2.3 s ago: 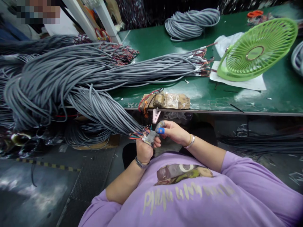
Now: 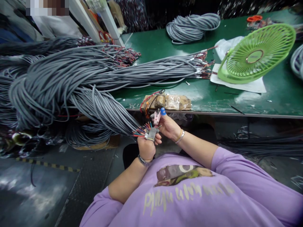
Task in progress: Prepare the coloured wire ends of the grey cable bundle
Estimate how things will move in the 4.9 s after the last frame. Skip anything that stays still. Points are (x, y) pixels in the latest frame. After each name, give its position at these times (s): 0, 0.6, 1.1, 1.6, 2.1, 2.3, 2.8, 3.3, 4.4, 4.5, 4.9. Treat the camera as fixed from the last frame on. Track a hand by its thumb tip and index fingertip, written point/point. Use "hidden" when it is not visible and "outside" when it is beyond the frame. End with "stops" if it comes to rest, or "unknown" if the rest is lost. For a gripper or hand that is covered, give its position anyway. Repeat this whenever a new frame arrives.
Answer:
grey cable bundle with coloured wire ends: (104, 110) (104, 110) (104, 110) (104, 110) (103, 116) (103, 117) (101, 120) (101, 124) (103, 117) stops
left hand: (155, 128)/(157, 134) (150, 127)/(150, 128) (154, 129)/(154, 130) (153, 135)/(159, 135) (166, 142)/(163, 135) (160, 140)/(162, 141) (161, 144)/(156, 138) (152, 138)/(155, 137) (175, 149)/(174, 145) (174, 149)/(174, 145) (171, 149)/(172, 145)
right hand: (164, 105)/(153, 117) (159, 107)/(153, 117) (161, 107)/(155, 116) (167, 117)/(166, 122) (167, 142)/(166, 142) (167, 144)/(165, 144) (175, 143)/(169, 139) (176, 146)/(171, 142) (177, 141)/(178, 141) (176, 141)/(177, 140) (174, 143)/(173, 141)

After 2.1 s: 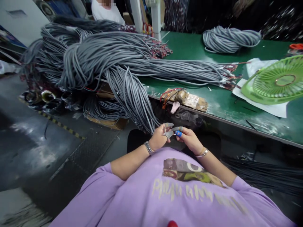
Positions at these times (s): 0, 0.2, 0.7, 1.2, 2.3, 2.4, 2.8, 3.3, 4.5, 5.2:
left hand: (174, 133)/(173, 127) (170, 129)/(170, 131) (171, 131)/(167, 126) (166, 123)/(166, 124) (180, 141)/(180, 138) (179, 141)/(179, 138) (177, 140)/(178, 138) (173, 139)/(176, 137) (173, 131)/(171, 132) (174, 133)/(170, 136)
right hand: (176, 132)/(173, 133) (175, 134)/(172, 134) (184, 134)/(177, 131) (184, 137)/(179, 134) (184, 135)/(184, 136) (183, 135)/(184, 136) (181, 136)/(180, 135) (176, 137)/(174, 134) (174, 123)/(172, 126) (171, 126)/(173, 127)

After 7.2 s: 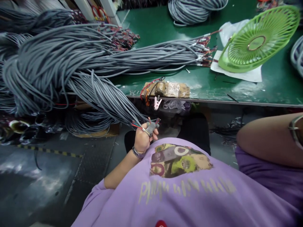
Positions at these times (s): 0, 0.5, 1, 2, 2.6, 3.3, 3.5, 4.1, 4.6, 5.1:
left hand: (155, 123)/(156, 130) (156, 123)/(156, 130) (157, 124)/(158, 131) (158, 120)/(159, 128) (157, 121)/(159, 129) (159, 122)/(160, 130) (156, 120)/(158, 128) (156, 118)/(158, 122) stops

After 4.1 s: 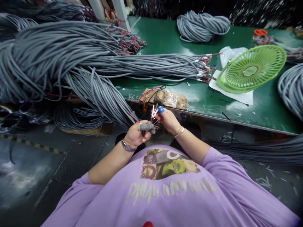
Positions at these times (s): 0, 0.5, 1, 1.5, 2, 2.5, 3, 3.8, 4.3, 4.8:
right hand: (159, 105)/(156, 114) (159, 101)/(152, 110) (162, 102)/(151, 111) (159, 107)/(155, 114) (158, 101)/(152, 110) (158, 104)/(152, 112) (158, 102)/(153, 110) (152, 124)/(155, 125) (150, 124)/(153, 125) (149, 125)/(152, 124)

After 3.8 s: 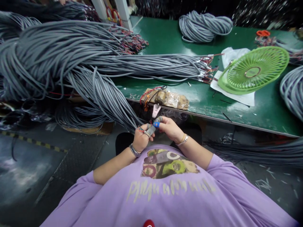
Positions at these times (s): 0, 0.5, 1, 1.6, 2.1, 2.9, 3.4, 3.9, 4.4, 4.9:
left hand: (155, 127)/(153, 134) (152, 126)/(152, 134) (155, 128)/(153, 135) (151, 124)/(150, 132) (155, 120)/(153, 127) (152, 123)/(152, 130) (152, 120)/(152, 126) (151, 125)/(151, 133) (160, 132)/(156, 138) (159, 128)/(158, 134)
right hand: (153, 124)/(156, 125) (151, 124)/(154, 125) (149, 125)/(153, 124) (159, 112)/(157, 119) (159, 103)/(154, 111) (160, 103)/(153, 111) (158, 102)/(153, 111) (157, 109)/(154, 119) (152, 127)/(155, 127) (154, 124)/(157, 125)

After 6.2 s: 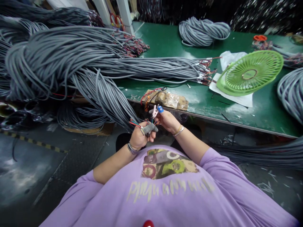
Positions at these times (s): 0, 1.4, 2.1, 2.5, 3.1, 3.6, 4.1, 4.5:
left hand: (154, 124)/(155, 130) (154, 124)/(155, 130) (155, 121)/(155, 127) (153, 123)/(154, 128) (154, 122)/(155, 127) (155, 123)/(155, 128) (158, 129)/(155, 135) (162, 135)/(157, 139)
right hand: (159, 105)/(154, 115) (161, 103)/(153, 110) (161, 103)/(154, 110) (158, 106)/(153, 111) (160, 103)/(153, 112) (163, 102)/(153, 111) (157, 123)/(157, 125) (152, 128)/(153, 128)

